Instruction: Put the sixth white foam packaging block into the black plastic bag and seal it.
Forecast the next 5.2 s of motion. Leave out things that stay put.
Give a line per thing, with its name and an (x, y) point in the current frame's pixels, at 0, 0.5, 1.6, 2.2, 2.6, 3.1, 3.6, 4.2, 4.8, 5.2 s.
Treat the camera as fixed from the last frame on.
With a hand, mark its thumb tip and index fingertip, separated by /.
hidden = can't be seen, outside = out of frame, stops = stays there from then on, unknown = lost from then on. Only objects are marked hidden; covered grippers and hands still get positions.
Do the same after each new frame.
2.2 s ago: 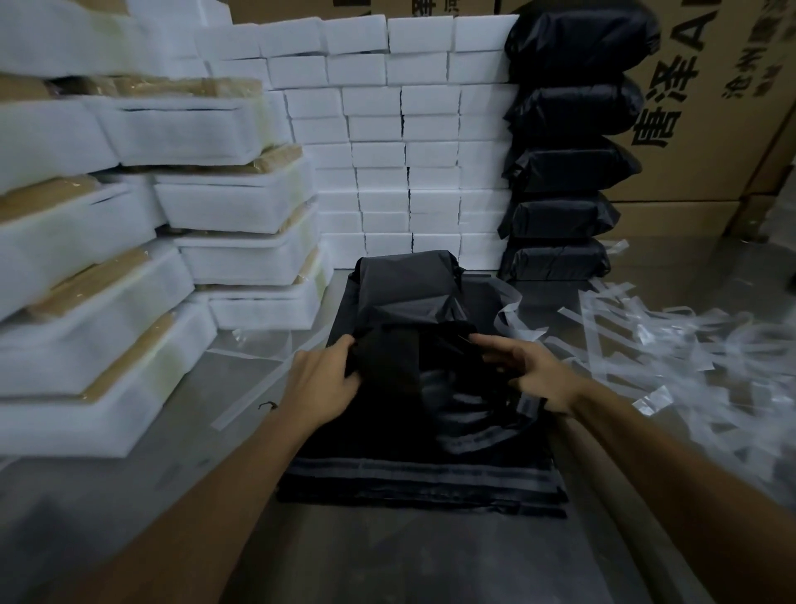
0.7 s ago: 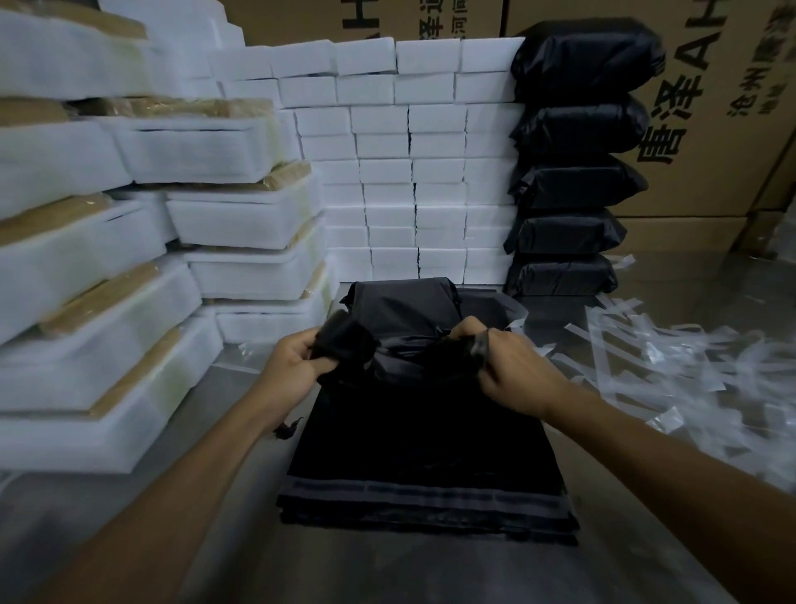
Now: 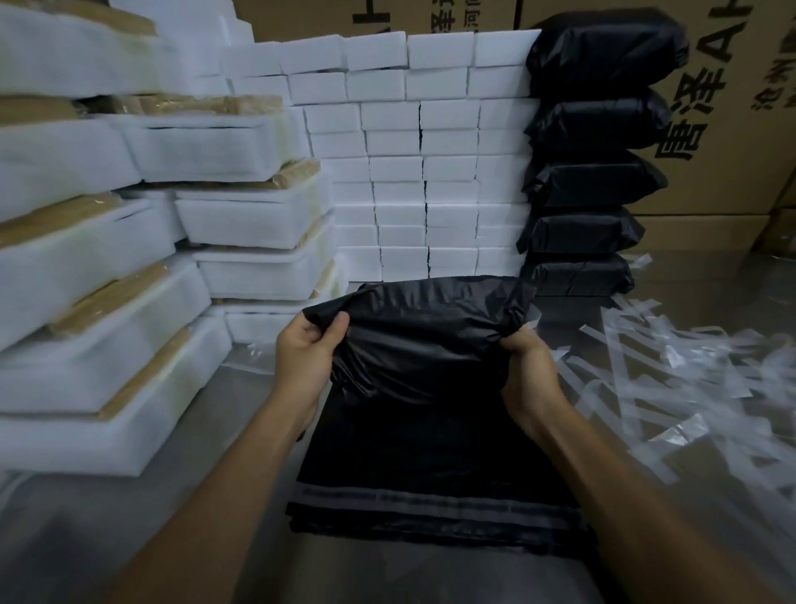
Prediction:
black plastic bag with foam block inside: (420, 339) (422, 347) (413, 353) (414, 357) (418, 359) (408, 365) (428, 361) (431, 366) (465, 366) (419, 362)
translucent adhesive liner strip: hidden hidden (411, 388) (414, 377) (424, 378) (411, 371) (456, 394) (460, 401) (478, 402) (427, 380)
left hand: (343, 315)/(343, 308) (335, 346)/(345, 344) (313, 368)/(309, 363) (303, 363)/(316, 351) (300, 357)/(302, 354) (316, 391)/(321, 339) (298, 367)/(296, 339) (300, 370)/(303, 337) (308, 374)/(311, 342) (308, 370)/(312, 344)
right hand: (493, 346)/(488, 336) (486, 340)/(491, 324) (489, 367)/(491, 362) (518, 353)/(509, 349) (534, 345)/(534, 348) (496, 352)/(496, 349) (307, 375)/(308, 357) (304, 372)/(309, 357) (364, 325)/(362, 338) (531, 334)/(499, 336)

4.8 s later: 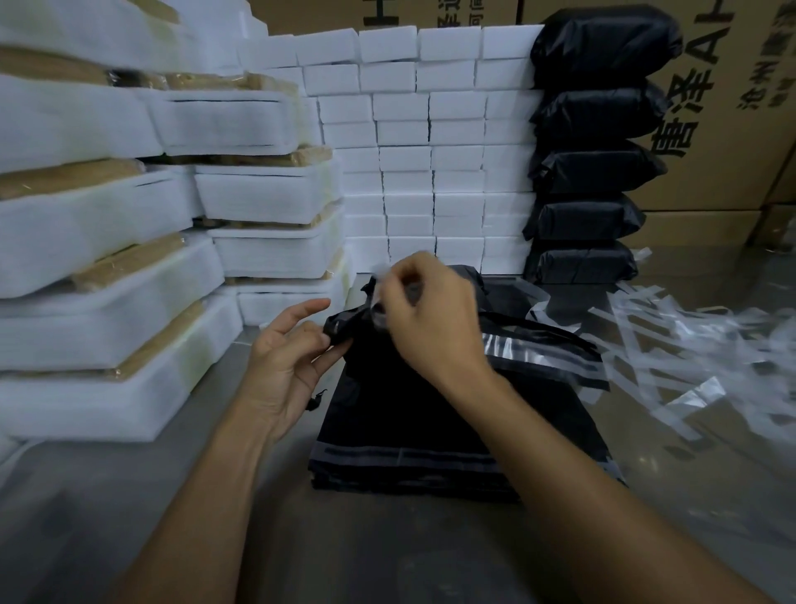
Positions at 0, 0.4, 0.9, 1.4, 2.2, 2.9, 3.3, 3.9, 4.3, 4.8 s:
black plastic bag with foam block inside: (485, 326) (440, 322) (466, 316) (466, 317) (427, 328) (441, 330) (440, 334) (451, 355) (455, 360) (453, 370)
translucent adhesive liner strip: (504, 349) (449, 336) (507, 359) (514, 369) (461, 298) (631, 316) hidden hidden hidden hidden
left hand: (328, 337)/(331, 303) (328, 332)/(334, 303) (325, 330)/(331, 301) (328, 331)/(335, 301) (322, 331)/(332, 305) (317, 331)/(326, 308) (307, 334)/(313, 300) (356, 323)/(366, 342) (386, 326)/(388, 323) (357, 308)/(373, 305)
right hand: (389, 277)/(387, 289) (551, 287)/(522, 286) (332, 355)/(348, 310) (341, 344)/(347, 310) (488, 298)/(484, 285) (628, 336)/(618, 312) (521, 405)/(510, 360) (525, 352)/(535, 378) (531, 324)/(524, 328) (554, 296)/(535, 302)

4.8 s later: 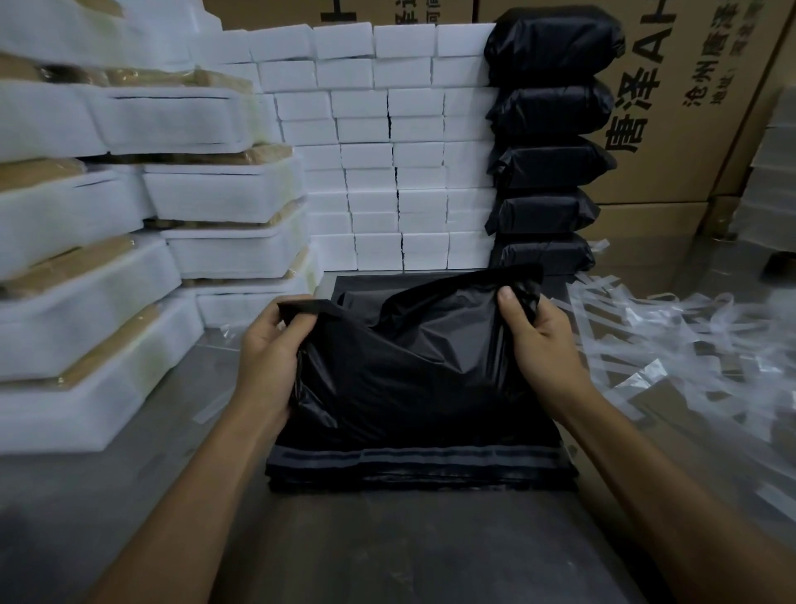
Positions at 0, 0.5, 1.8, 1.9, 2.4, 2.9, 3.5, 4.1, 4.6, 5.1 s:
black plastic bag with foam block inside: (408, 364) (408, 363) (424, 375) (425, 374) (427, 375) (424, 372) (424, 372) (424, 371) (418, 367) (495, 326)
left hand: (312, 306)/(326, 303) (290, 308)/(287, 350) (331, 345)/(323, 362) (321, 323)/(321, 342) (410, 331)/(411, 306) (421, 369)/(420, 316) (399, 338)/(360, 315) (369, 325)/(358, 335) (374, 336)/(379, 386) (404, 398)/(398, 366)
right hand: (504, 288)/(487, 294) (507, 291)/(482, 300) (488, 336)/(502, 362) (486, 342)/(507, 370) (441, 323)/(429, 309) (434, 338)/(410, 316) (446, 337)/(452, 327) (463, 363)/(468, 349) (410, 368)/(433, 310) (447, 356)/(476, 297)

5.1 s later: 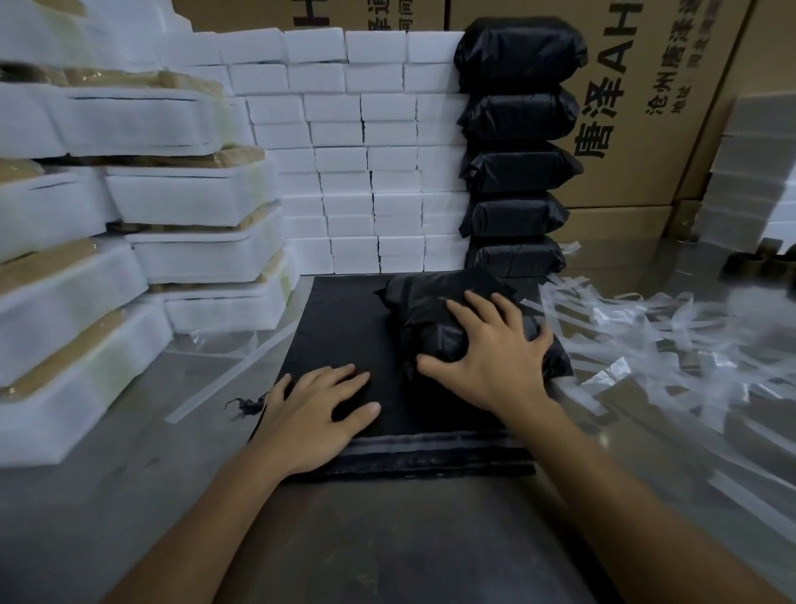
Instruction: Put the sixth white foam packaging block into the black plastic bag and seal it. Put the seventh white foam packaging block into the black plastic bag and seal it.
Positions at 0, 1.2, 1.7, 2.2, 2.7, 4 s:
black plastic bag with foam block inside: (463, 326) (545, 288) (560, 283) stops
white foam block with wooden frame: (139, 115) (139, 115) (139, 115) (139, 115) (139, 115) (229, 82)
left hand: (375, 400)/(371, 368) (379, 396)/(375, 363) (379, 395)/(368, 367) (359, 385)/(328, 367) (286, 234)/(263, 216) (258, 140)/(280, 77)
right hand: (416, 357)/(447, 299) (507, 293)/(534, 263) (493, 345)/(530, 325) (459, 368)/(485, 351) (464, 356)/(484, 345) (464, 344)/(476, 343)

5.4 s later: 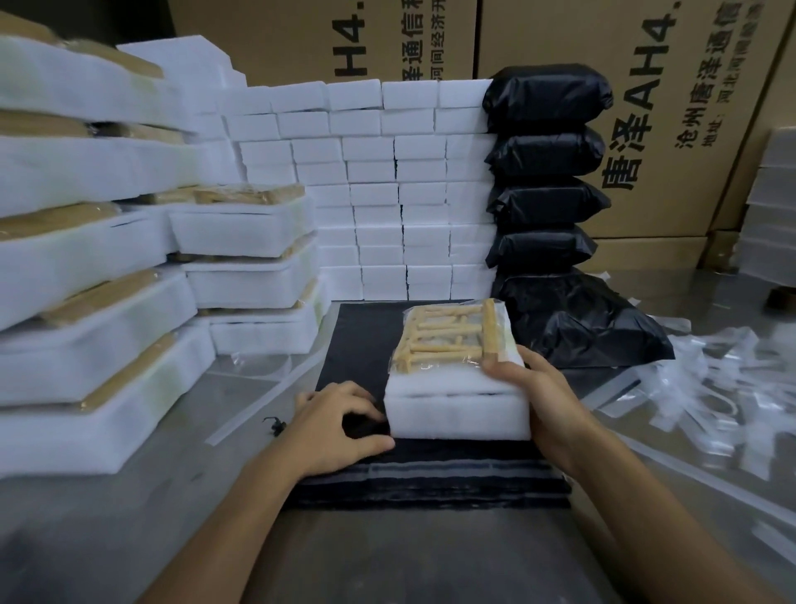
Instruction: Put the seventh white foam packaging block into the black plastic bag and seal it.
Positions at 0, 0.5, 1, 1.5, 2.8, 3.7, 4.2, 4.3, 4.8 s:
white foam block with wooden frame: (454, 371) (510, 331) (524, 323) (518, 325) (485, 404) (489, 398) (487, 381) (487, 383) (468, 400)
black plastic mailer bag: (371, 361) (417, 391) (424, 395) (420, 393) (368, 434) (374, 412) (369, 353) (369, 354) (418, 312)
left hand: (398, 439)/(389, 425) (419, 452)/(413, 430) (406, 465)/(405, 445) (393, 420)/(398, 425) (351, 372)/(381, 338) (363, 360)/(437, 304) (384, 397)/(381, 407) (394, 412)/(393, 420) (408, 325)/(398, 296)
right hand: (479, 366)/(486, 347) (584, 328)/(552, 325) (616, 330)/(560, 315) (599, 328)/(553, 320) (576, 366)/(531, 361) (531, 362)/(506, 373) (533, 359)/(507, 366) (524, 364)/(501, 372) (505, 383)/(483, 361)

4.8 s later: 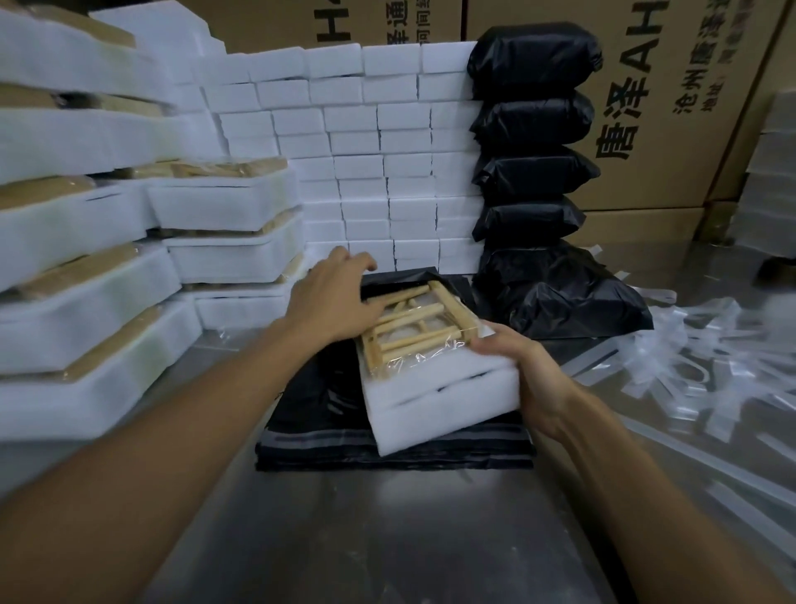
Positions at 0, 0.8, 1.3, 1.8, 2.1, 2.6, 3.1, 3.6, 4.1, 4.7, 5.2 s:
white foam block with wooden frame: (433, 366) (411, 365) (387, 372) (380, 360) (379, 365) (364, 361) (358, 358) hidden hidden hidden hidden
black plastic mailer bag: (396, 284) (413, 289) (382, 302) (378, 318) (384, 321) (371, 324) (363, 323) (370, 327) (368, 323) (380, 323) (383, 324)
left hand: (383, 296)/(375, 268) (370, 299)/(360, 278) (305, 373)/(323, 366) (345, 369)/(315, 393) (335, 375)/(316, 392) (321, 386)/(323, 359) (414, 401)/(401, 388) (408, 400)/(404, 377) (416, 396)/(402, 390) (418, 372)/(408, 348) (395, 367)/(379, 384)
right hand: (472, 350)/(456, 330) (439, 346)/(451, 322) (414, 401)/(427, 347) (414, 359)/(460, 388) (427, 360)/(472, 364) (362, 369)/(399, 291) (387, 349)/(367, 300) (394, 318)/(377, 258) (412, 311)/(402, 307) (423, 354)/(392, 316) (439, 363)/(440, 302)

